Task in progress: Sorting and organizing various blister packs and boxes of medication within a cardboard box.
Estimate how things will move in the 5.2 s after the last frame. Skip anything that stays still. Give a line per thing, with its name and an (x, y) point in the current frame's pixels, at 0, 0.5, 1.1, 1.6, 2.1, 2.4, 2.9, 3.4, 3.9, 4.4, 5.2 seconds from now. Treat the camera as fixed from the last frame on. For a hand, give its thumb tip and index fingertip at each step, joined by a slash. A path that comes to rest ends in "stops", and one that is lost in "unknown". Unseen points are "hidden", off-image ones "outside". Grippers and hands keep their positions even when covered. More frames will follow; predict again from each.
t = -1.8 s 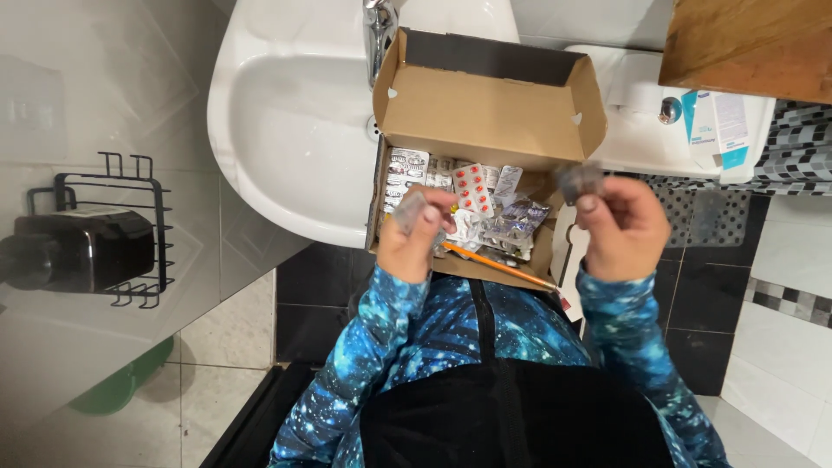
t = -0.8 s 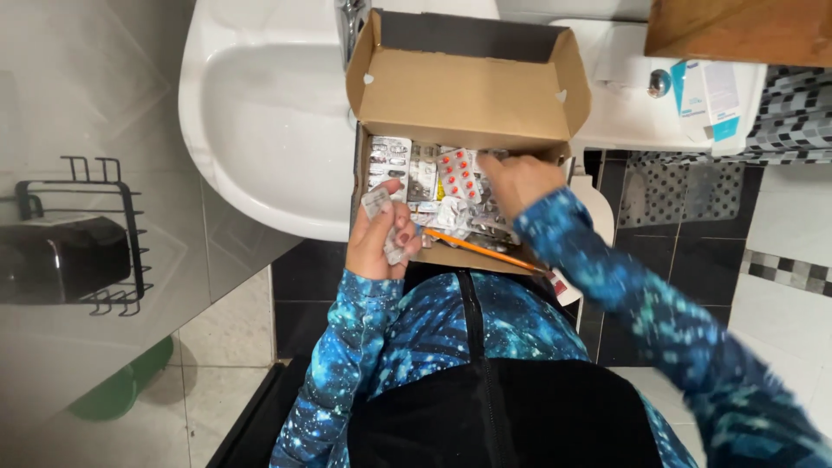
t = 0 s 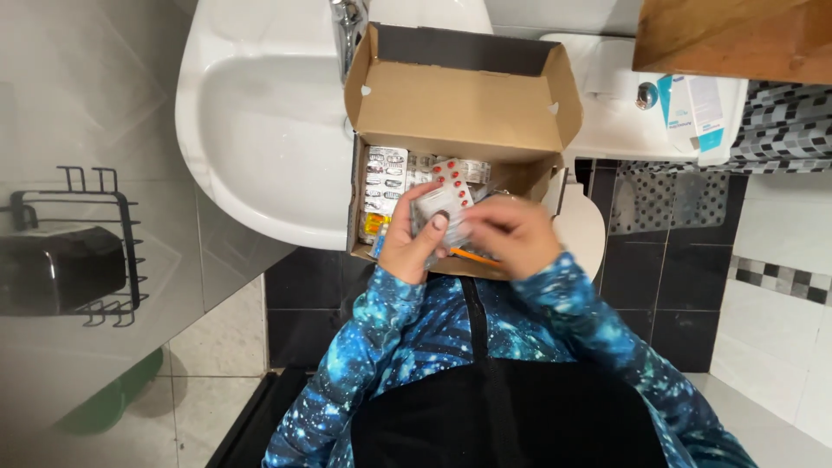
bunch of small blister strips: (434, 216) (377, 233) (380, 233) (419, 236) (379, 236) (401, 227) (350, 198) (339, 198) (339, 199) (335, 199) (315, 195)
purple-printed foil blister pack: (493, 228) (493, 228) (493, 228) (493, 228) (489, 213) (503, 170) (380, 177) (358, 177) (362, 179) (352, 182) (379, 204)
blister pack of red pills: (451, 181) (451, 181) (451, 181) (451, 181) (451, 181) (451, 181) (441, 182) hidden hidden hidden (491, 183)
narrow silver blister strip: (476, 172) (469, 172) (510, 184) (417, 248) hidden hidden hidden hidden hidden hidden hidden
left hand: (439, 216)/(435, 190) (362, 217)/(383, 176) (366, 219)/(377, 174) (429, 226)/(429, 184) (389, 221)/(385, 188) (419, 214)/(411, 179) (383, 192)/(365, 166) (373, 185)/(353, 165) (371, 187)/(352, 166) (368, 186)/(350, 165) (348, 190)/(324, 163)
right hand: (470, 231)/(465, 220) (488, 179)/(487, 177) (541, 180)/(538, 160) (503, 205)/(473, 168) (489, 246)/(476, 185) (490, 194)/(499, 134) (457, 198)/(436, 164) (494, 186)/(496, 178) (448, 213)/(449, 164) (448, 219)/(459, 172) (424, 210)/(419, 203)

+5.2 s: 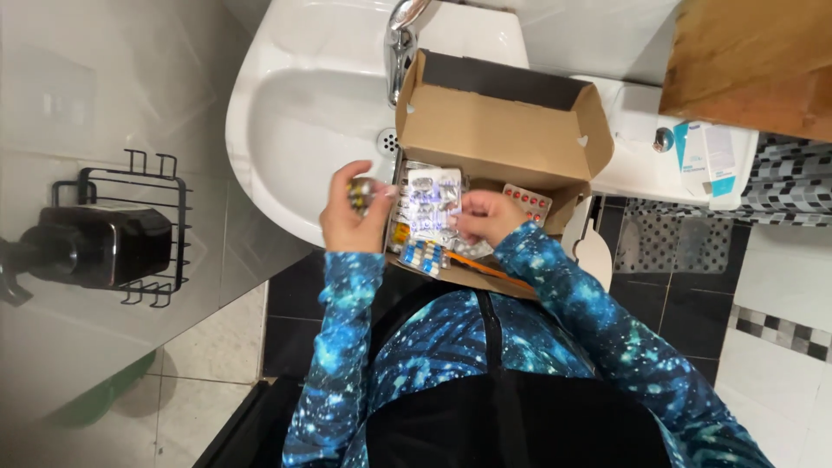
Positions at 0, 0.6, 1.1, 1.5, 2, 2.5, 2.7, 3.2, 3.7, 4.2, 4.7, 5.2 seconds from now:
bunch of small blister strips: (361, 195) (427, 216) (409, 208) (383, 210) (399, 210) (390, 206) (386, 205) (375, 201) (327, 211) (323, 211) stops
white-backed labelled blister pack: hidden hidden hidden (479, 230) (467, 217) (510, 207) (509, 204) (475, 220) (439, 223) (436, 221) (437, 205) (425, 192)
clear blister pack with one orange pill: hidden hidden hidden hidden hidden hidden hidden (412, 191) (369, 186) stops
left hand: (393, 193)/(374, 166) (433, 222)/(429, 184) (427, 214)/(418, 184) (401, 209)/(393, 181) (412, 213)/(399, 177) (437, 191)/(434, 185) (423, 188)/(422, 178) (386, 219)/(371, 179) (342, 207)/(327, 176) (344, 208)/(331, 180) (339, 210)/(324, 183) (339, 212)/(324, 185)
right hand: (454, 222)/(449, 215) (442, 232)/(446, 193) (454, 213)/(462, 209) (472, 258)/(472, 221) (479, 229)/(474, 221) (533, 195)/(527, 181) (533, 191)/(530, 177) (483, 195)/(481, 187) (439, 196)/(429, 187) (435, 195)/(420, 185) (439, 191)/(422, 169) (440, 201)/(454, 171)

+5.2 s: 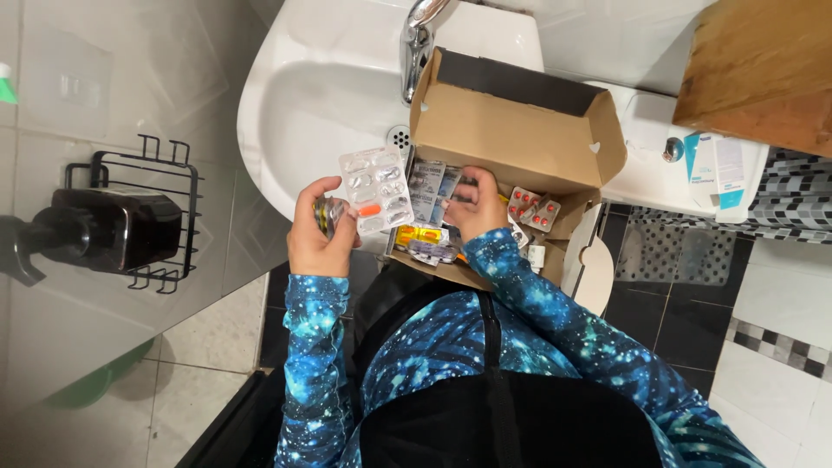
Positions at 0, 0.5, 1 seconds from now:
right hand: (448, 202)/(464, 173) (445, 201)/(438, 183) (443, 212)/(446, 188)

